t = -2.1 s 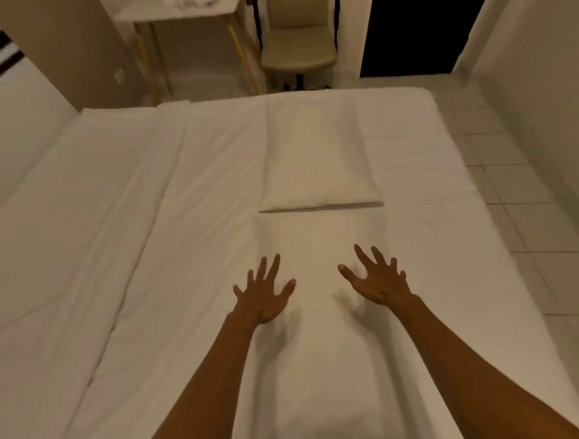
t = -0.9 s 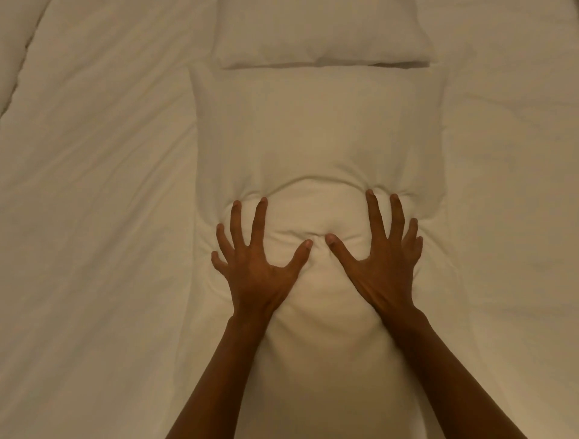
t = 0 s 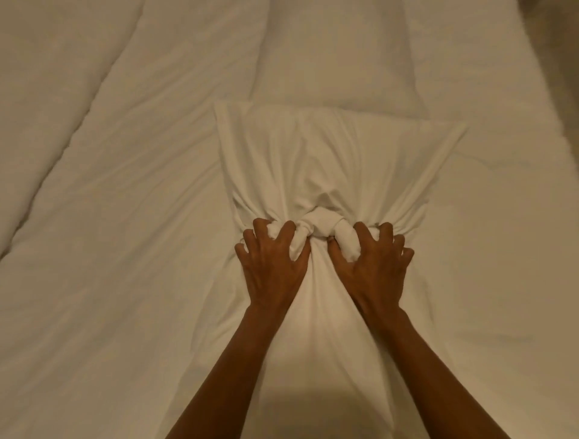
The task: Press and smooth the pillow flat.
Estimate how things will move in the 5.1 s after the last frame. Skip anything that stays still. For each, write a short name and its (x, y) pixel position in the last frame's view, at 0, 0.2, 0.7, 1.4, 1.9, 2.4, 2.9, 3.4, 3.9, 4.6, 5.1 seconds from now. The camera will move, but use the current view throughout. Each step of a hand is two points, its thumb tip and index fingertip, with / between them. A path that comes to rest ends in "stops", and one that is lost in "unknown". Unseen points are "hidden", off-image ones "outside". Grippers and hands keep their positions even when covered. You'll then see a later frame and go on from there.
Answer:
white pillow: (322, 285) (326, 287) hidden hidden hidden hidden hidden hidden outside outside outside
left hand: (300, 240)/(286, 232) (288, 225)/(267, 212) unknown
right hand: (334, 241)/(355, 233) (341, 224)/(368, 215) unknown

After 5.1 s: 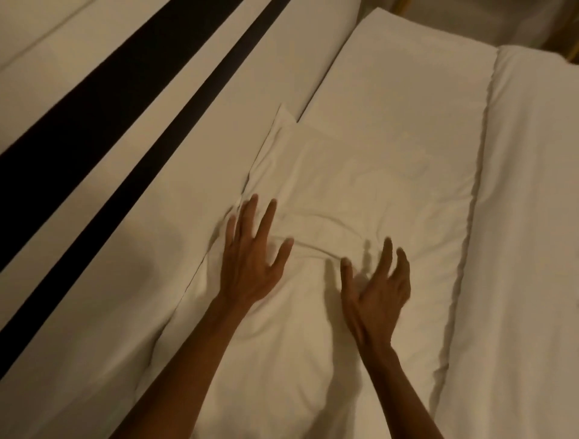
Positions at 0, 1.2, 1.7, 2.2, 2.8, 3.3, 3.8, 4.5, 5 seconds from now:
white pillow: (303, 272) (303, 292) stops
left hand: (289, 238)/(271, 203) (284, 186)/(281, 163) (271, 250)/(267, 223) (257, 278)/(252, 248) (223, 323)/(214, 289) (247, 326)/(237, 290) (240, 363)/(235, 322) outside unknown
right hand: (347, 259)/(387, 240) (361, 209)/(383, 194) (372, 271)/(394, 252) (342, 286)/(369, 262) (336, 332)/(367, 309) (354, 361)/(382, 334) (329, 396)/(379, 377) outside unknown

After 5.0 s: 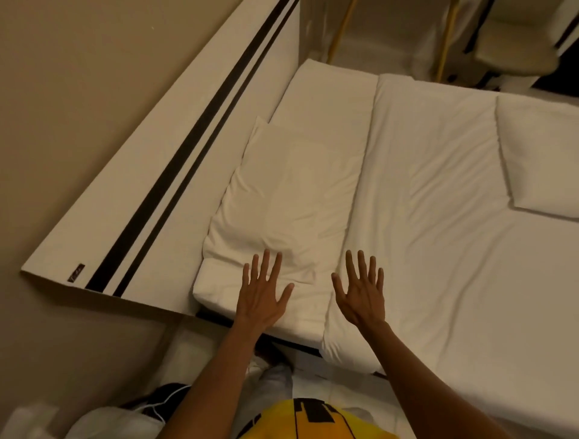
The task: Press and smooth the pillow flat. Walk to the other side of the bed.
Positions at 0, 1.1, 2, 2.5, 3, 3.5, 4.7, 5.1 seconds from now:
left hand: (290, 285)/(277, 255) outside outside outside outside outside outside outside
right hand: (335, 274)/(351, 251) outside outside outside outside outside outside outside

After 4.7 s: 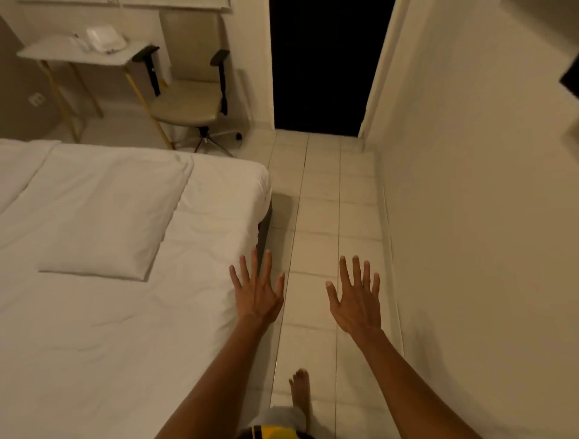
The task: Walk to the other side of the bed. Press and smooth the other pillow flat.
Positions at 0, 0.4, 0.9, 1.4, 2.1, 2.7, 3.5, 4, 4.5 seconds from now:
left hand: (282, 270)/(265, 245) (286, 212)/(273, 191) (293, 146)/(281, 134) (290, 107)/(278, 99) (247, 70)/(234, 65) (213, 79)/(199, 81) (142, 104)/(132, 112) (121, 117)/(119, 126) (114, 162)/(115, 171)
right hand: (330, 277)/(346, 253) (319, 206)/(332, 188) (315, 146)/(325, 133) (309, 107)/(315, 98) (267, 72)/(266, 65) (219, 67)/(209, 68) (130, 97)/(114, 99) (102, 118)/(84, 126) (89, 162)/(73, 174)

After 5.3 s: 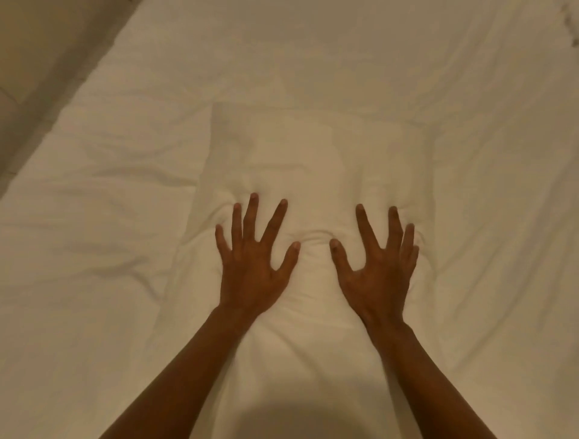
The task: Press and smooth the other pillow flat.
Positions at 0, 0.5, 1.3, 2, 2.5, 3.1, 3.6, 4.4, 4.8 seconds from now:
white pillow: (312, 272) (308, 287) (309, 281) (318, 277) hidden hidden hidden hidden hidden
left hand: (295, 244)/(278, 202) (298, 266)/(262, 217) (290, 256)/(274, 248) (287, 236)/(275, 235) unknown
right hand: (334, 242)/(363, 207) (323, 266)/(362, 224) (321, 255)/(348, 250) (343, 234)/(368, 259) unknown

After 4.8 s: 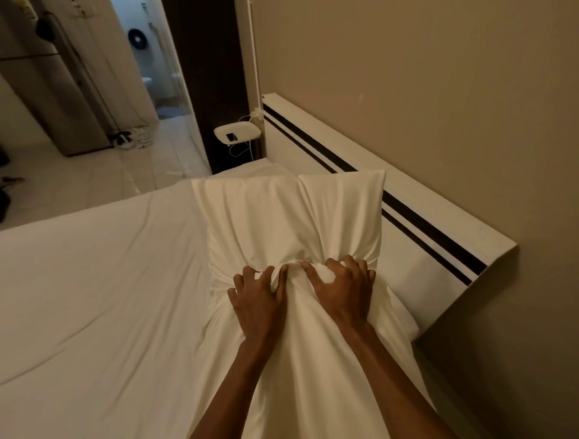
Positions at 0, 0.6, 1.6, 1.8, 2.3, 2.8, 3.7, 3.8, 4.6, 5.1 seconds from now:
white pillow: (299, 303) (320, 280) (328, 269) (327, 267) (329, 278) (328, 276) (334, 286) (336, 287) stops
left hand: (281, 270)/(274, 275) (310, 246)/(303, 256) (322, 239)/(316, 247) (319, 240)/(314, 248) (319, 259)/(313, 264) (318, 253)/(317, 264) (323, 265)/(317, 272) (325, 267)/(317, 274) (329, 282)/(311, 276) (307, 251)/(298, 244)
right hand: (306, 263)/(325, 272) (326, 240)/(341, 247) (330, 233)/(340, 235) (327, 234)/(337, 237) (327, 251)/(336, 252) (329, 248)/(338, 249) (333, 259)/(342, 257) (335, 260)/(343, 257) (347, 268)/(351, 252) (322, 243)/(318, 234)

